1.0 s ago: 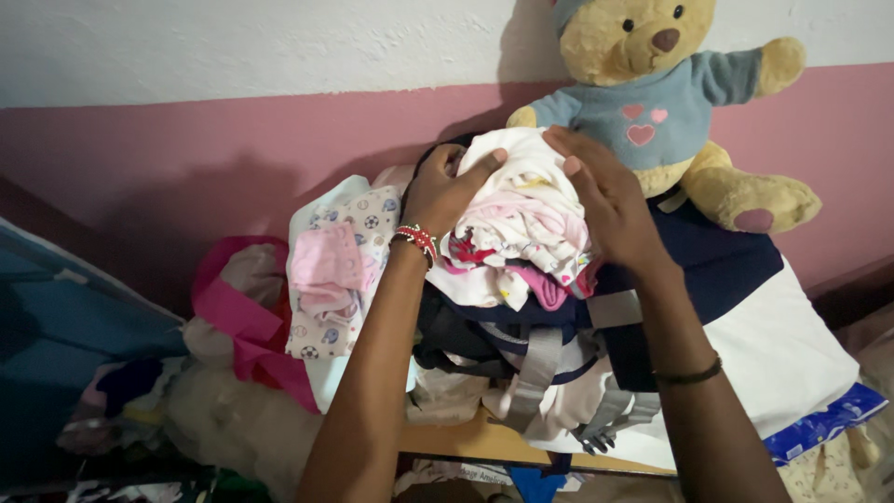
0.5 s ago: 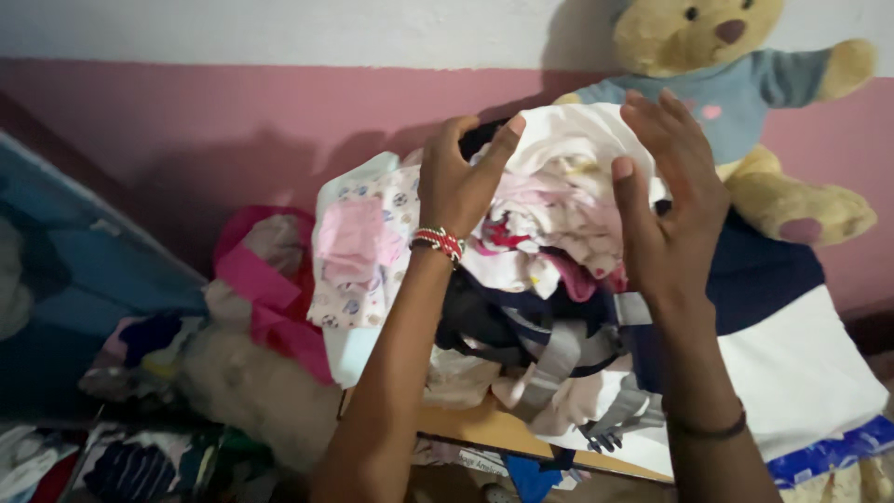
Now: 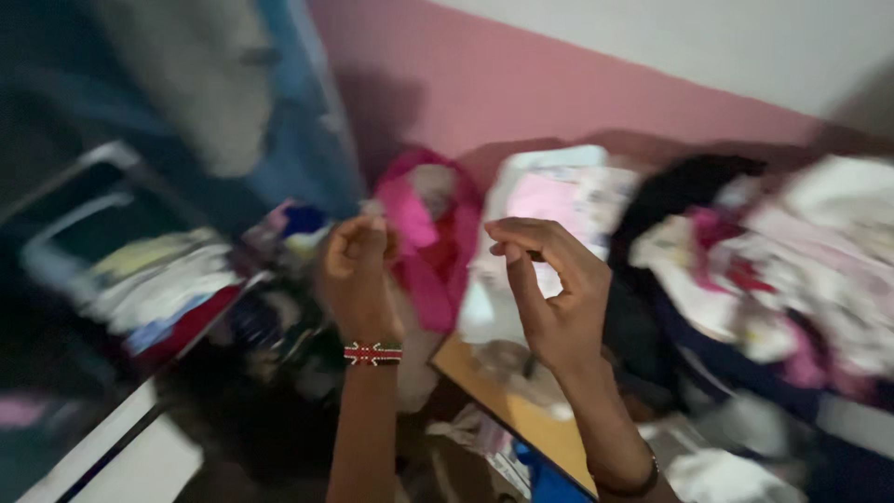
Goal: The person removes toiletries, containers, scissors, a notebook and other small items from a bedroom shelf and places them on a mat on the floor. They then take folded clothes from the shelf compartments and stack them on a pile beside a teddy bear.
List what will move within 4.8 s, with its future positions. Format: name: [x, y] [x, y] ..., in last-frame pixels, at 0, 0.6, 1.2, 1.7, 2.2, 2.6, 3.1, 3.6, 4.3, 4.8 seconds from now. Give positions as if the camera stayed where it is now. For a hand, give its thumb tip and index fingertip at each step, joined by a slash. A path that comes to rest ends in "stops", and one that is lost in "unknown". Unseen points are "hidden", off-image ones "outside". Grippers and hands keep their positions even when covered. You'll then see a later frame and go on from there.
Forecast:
stack of folded white, blue and red clothes: [165, 296] [165, 296] [165, 296] [176, 289] [171, 287] [167, 289] [155, 289] [125, 284] [152, 283] [224, 258]
left hand: [379, 222]/[378, 220] [147, 334]/[153, 327] [177, 307]/[179, 307] [175, 317]/[183, 313] [163, 307]/[174, 305] [147, 317]/[143, 306] [126, 317]/[135, 307] [66, 336]/[77, 301] [102, 351]/[121, 313] [155, 314]/[179, 270]
right hand: [510, 241]/[498, 228] [247, 286]/[234, 274] [195, 287]/[174, 249] [182, 286]/[148, 253] [168, 284]/[136, 249] [169, 282]/[129, 251] [148, 273]/[117, 250] [104, 290]/[55, 258] [95, 318]/[42, 273] [165, 302]/[118, 251]

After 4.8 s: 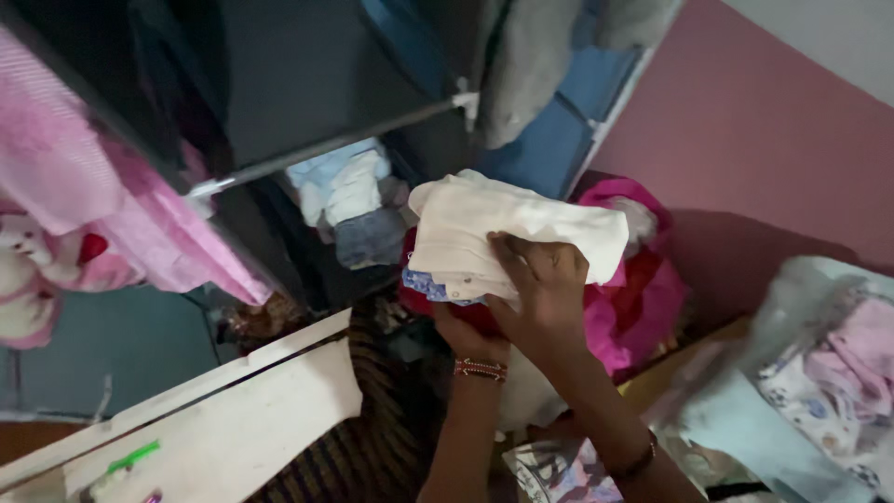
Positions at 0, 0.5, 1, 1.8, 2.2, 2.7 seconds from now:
stack of folded white, blue and red clothes: [503, 251] [654, 283] outside outside outside outside
left hand: [435, 284]/[465, 248] [546, 296]/[590, 263] [834, 342]/outside outside outside outside
right hand: [493, 297]/[495, 235] [626, 339]/[656, 272] outside outside unknown

